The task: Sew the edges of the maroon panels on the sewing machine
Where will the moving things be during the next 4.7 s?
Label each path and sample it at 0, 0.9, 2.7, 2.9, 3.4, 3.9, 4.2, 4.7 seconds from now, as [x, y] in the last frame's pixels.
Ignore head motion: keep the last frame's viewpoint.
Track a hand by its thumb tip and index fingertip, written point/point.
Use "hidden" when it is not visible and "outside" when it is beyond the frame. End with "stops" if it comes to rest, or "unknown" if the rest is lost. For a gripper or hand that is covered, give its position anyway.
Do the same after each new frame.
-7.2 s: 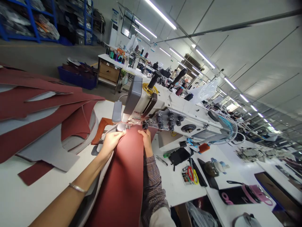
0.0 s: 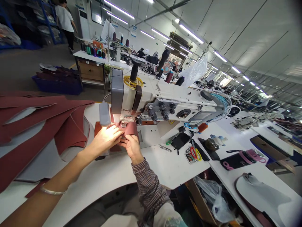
maroon and grey panel: [129, 131] [128, 128] [105, 143] stops
maroon and grey panel: hidden hidden [100, 191] [121, 199] [139, 180] [133, 174] [134, 175] [131, 174]
left hand: [120, 134]/[123, 134] [119, 129]/[119, 128] outside [122, 164]/[122, 161] [136, 134]/[135, 138] [125, 131]/[125, 136] [124, 131]/[124, 137] [125, 130]/[120, 140]
right hand: [125, 135]/[125, 133] [135, 125]/[132, 126] [107, 158]/[102, 160] [134, 159]/[129, 156] [145, 131]/[144, 130] [137, 129]/[137, 128] [137, 129]/[137, 128] [136, 128]/[134, 126]

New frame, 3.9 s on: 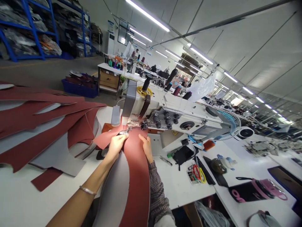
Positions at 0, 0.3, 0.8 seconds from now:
left hand: [129, 135]/[129, 140] [128, 134]/[127, 141] [129, 134]/[123, 143]

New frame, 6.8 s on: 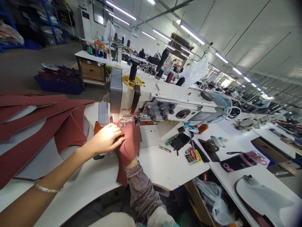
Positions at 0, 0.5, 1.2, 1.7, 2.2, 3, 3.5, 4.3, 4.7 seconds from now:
maroon and grey panel: [128, 146] [127, 142] [125, 133] [127, 129] [126, 127] [128, 125] [104, 135] stops
maroon and grey panel: hidden hidden hidden hidden hidden hidden outside [103, 184] [130, 186]
left hand: [125, 138]/[124, 135] [125, 139]/[124, 136] [126, 142]/[124, 136] [117, 133]/[122, 132] [116, 132]/[121, 131] [117, 127]/[121, 127] outside [109, 216]/[107, 222] [136, 143]/[134, 143]

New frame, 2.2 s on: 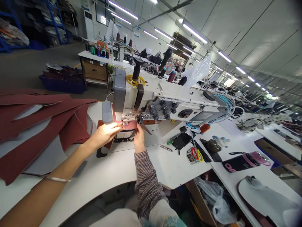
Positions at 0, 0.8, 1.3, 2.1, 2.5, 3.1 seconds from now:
maroon and grey panel: [128, 126] [130, 124] [107, 133] stops
maroon and grey panel: hidden hidden outside [105, 181] [132, 183] [129, 173]
left hand: [119, 131]/[124, 130] [120, 126]/[124, 126] outside [111, 212]/[110, 218] [138, 142]/[136, 141] [127, 130]/[128, 132]
right hand: [137, 124]/[137, 125] [138, 124]/[137, 125] [135, 119]/[134, 120] [120, 153]/[112, 154] [150, 149]/[149, 144] [140, 126]/[139, 125]

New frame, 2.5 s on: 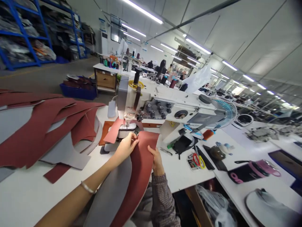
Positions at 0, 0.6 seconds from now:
maroon and grey panel: [130, 178] [128, 169]
left hand: [138, 140]/[136, 140] [129, 129]/[129, 131]
right hand: [148, 147]/[148, 143] [140, 127]/[140, 126]

